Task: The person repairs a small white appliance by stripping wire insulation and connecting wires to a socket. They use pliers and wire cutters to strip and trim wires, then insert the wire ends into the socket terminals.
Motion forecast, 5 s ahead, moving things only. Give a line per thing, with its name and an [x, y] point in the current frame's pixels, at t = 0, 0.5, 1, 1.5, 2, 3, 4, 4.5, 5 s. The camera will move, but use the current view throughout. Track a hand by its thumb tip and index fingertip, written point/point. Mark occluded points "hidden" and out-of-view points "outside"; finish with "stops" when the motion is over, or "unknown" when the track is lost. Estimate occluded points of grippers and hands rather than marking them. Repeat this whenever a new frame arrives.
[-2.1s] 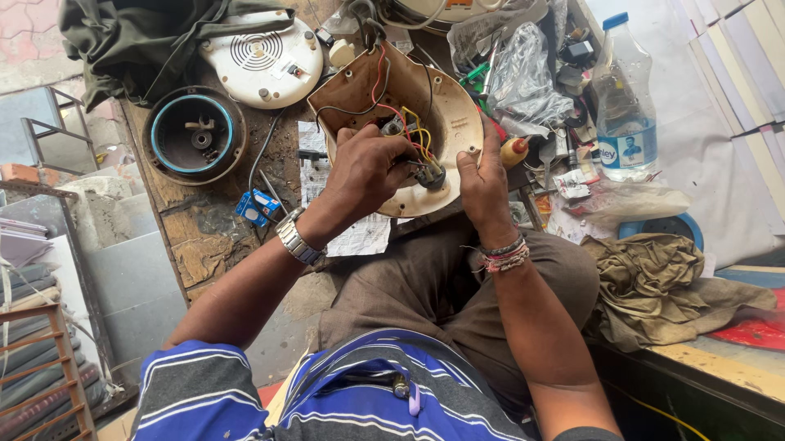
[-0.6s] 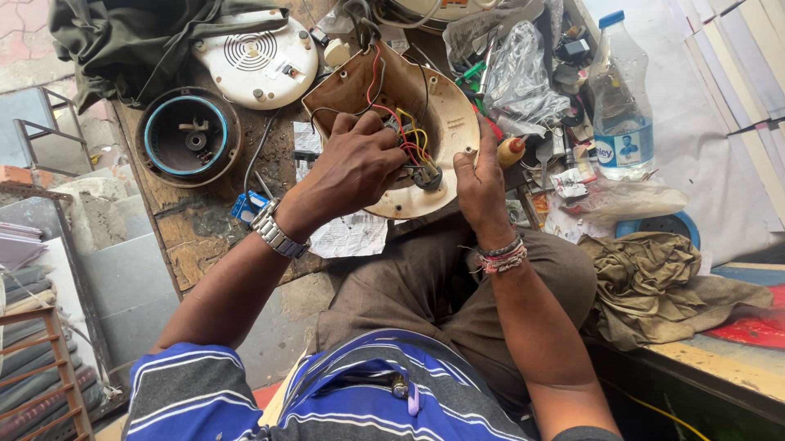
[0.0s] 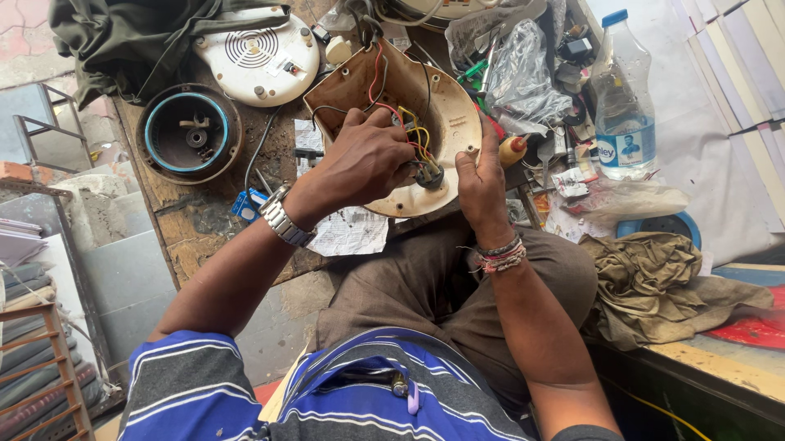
cream appliance housing with wiring: [394, 129] [394, 125] [393, 127] [392, 125] [394, 130] [362, 122] [349, 155] [359, 134] [365, 126]
grey knotted power cord: [368, 25] [368, 25] [368, 25] [368, 25] [368, 25] [368, 25] [440, 109] [453, 108] [446, 123]
left hand: [416, 179]/[401, 171] [420, 174]/[419, 165] [414, 170]/[411, 161] [415, 172]/[409, 163] [341, 116]/[344, 104] [313, 178]/[305, 152] [261, 137]/[278, 129] [276, 128]/[272, 118] [281, 115]/[284, 107]
right hand: [462, 152]/[481, 113] [466, 152]/[483, 114] [463, 152]/[477, 112] [464, 151]/[478, 112] [462, 150]/[475, 112] [442, 199]/[450, 159] [455, 111]/[452, 95] [474, 114]/[469, 99] [468, 127]/[452, 118]

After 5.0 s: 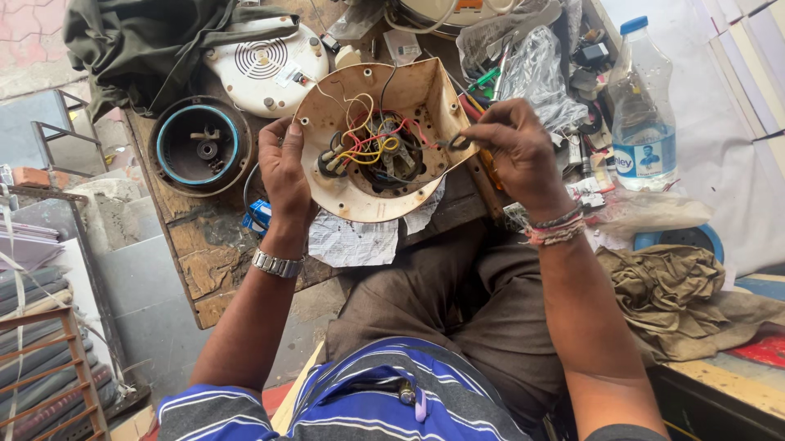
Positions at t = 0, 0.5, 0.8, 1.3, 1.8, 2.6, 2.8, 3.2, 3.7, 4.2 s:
grey knotted power cord: [461, 141] [455, 139] [443, 146] [459, 148] [465, 147] [457, 149] [457, 148] [459, 149] [463, 148] [475, 142]
thin black wire: [385, 86] [385, 86] [385, 86] [379, 94] [440, 160] [442, 163] stops
left hand: [293, 127]/[296, 119] [293, 124]/[290, 117] [311, 121]/[288, 109] [370, 74]/[365, 79] [451, 182]/[457, 160] [441, 169]/[437, 159] [443, 172]/[437, 162] [445, 172]/[437, 163] [440, 168]/[436, 158] [446, 169]/[445, 159]
right hand: [482, 140]/[466, 131] [500, 145]/[469, 120] [437, 180]/[432, 158] [450, 176]/[456, 165] [461, 178]/[463, 169] [453, 165]/[454, 153] [453, 166]/[449, 162] [461, 175]/[465, 161] [459, 166]/[460, 152] [456, 175]/[459, 161]

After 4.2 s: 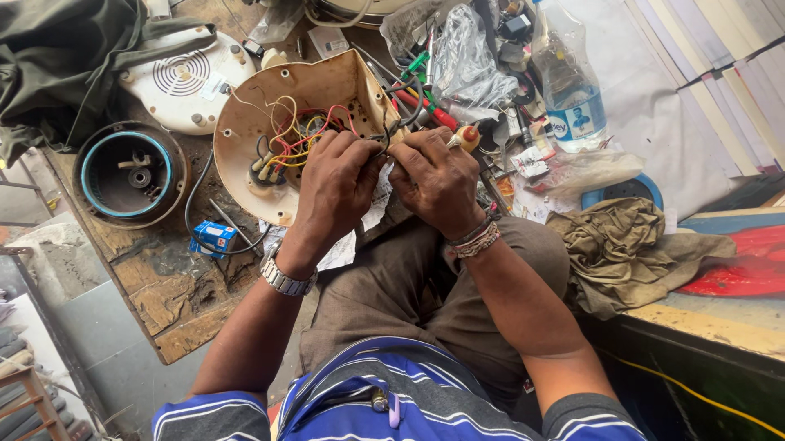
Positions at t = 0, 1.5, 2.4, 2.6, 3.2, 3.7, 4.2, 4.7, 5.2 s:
green-handled wire cutter: [423, 100] [423, 100] [423, 100] [423, 100] [427, 96] [428, 88] [465, 72] [413, 161] [412, 166]
thin black wire: [383, 149] [380, 154] [373, 145] hidden hidden hidden hidden [368, 131] hidden
left hand: [384, 160]/[381, 149] [380, 168]/[378, 156] [377, 162]/[375, 147] [379, 161]/[377, 147] [379, 160]/[373, 146] [377, 160]/[371, 145] [369, 152]/[360, 143] [376, 165]/[374, 126] [384, 172]/[383, 162]
right hand: [396, 163]/[395, 149] [392, 151]/[399, 144] [478, 77]/[470, 67] [440, 76]/[431, 68] [426, 89]/[417, 80] [427, 85]/[424, 76] [486, 71]/[480, 61] [434, 154]/[403, 143] [417, 166]/[401, 153]

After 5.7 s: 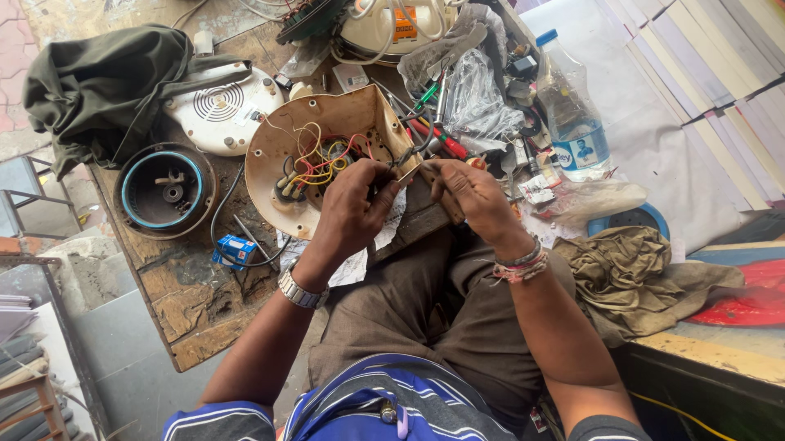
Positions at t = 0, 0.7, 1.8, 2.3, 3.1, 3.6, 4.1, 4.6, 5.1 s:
green-handled wire cutter: [429, 178] [431, 215] [434, 207] [427, 215] [441, 166] [410, 187] [415, 182] hidden hidden
right hand: [444, 173]/[428, 167] [419, 195]/[409, 173] [429, 179]/[420, 167] [417, 189]/[407, 178] [443, 176]/[443, 176] [405, 207]/[429, 177] [414, 218]/[445, 190] [405, 205]/[429, 186] [397, 200]/[420, 180]

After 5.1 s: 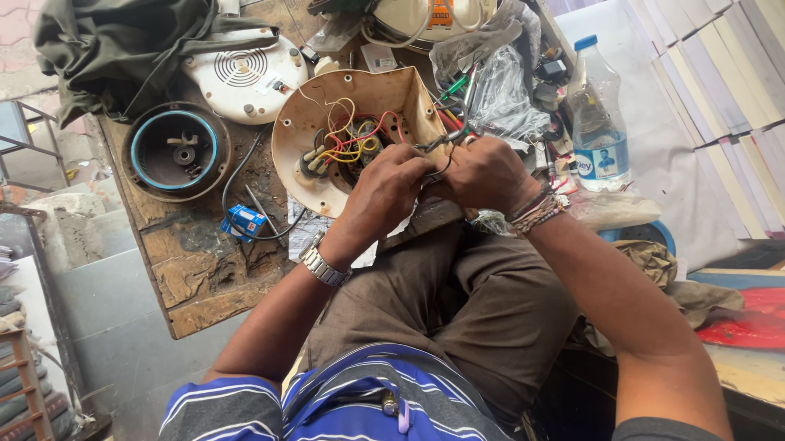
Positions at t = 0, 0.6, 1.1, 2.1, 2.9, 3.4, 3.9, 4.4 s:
green-handled wire cutter: hidden hidden [549, 123] [530, 149] stops
thin black wire: hidden hidden hidden [423, 163] hidden hidden [429, 179] [430, 177]
left hand: [422, 180]/[431, 168] [420, 182]/[430, 168] [421, 182]/[432, 164] [426, 173]/[430, 149] [428, 186]/[437, 172] [428, 180]/[429, 169] stops
right hand: [423, 187]/[449, 170] [422, 192]/[444, 170] [527, 125]/[550, 131] [437, 171]/[433, 157] [448, 171]/[441, 180] [445, 183]/[441, 162] [436, 192]/[435, 177] [437, 183]/[438, 181]

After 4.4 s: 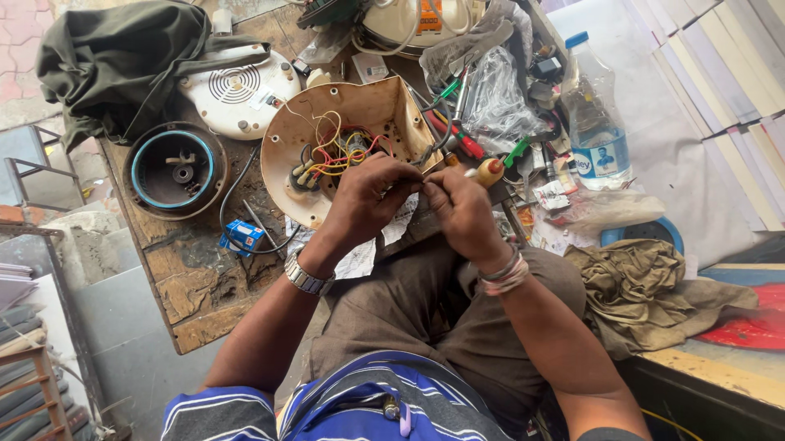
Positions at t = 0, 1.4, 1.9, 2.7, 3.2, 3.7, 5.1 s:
right hand: [427, 187]/[428, 185] [425, 187]/[424, 183] [429, 185]/[430, 168] [424, 188]/[432, 171] [429, 181]/[433, 174] [445, 176]/[438, 158] [440, 172]/[428, 167]

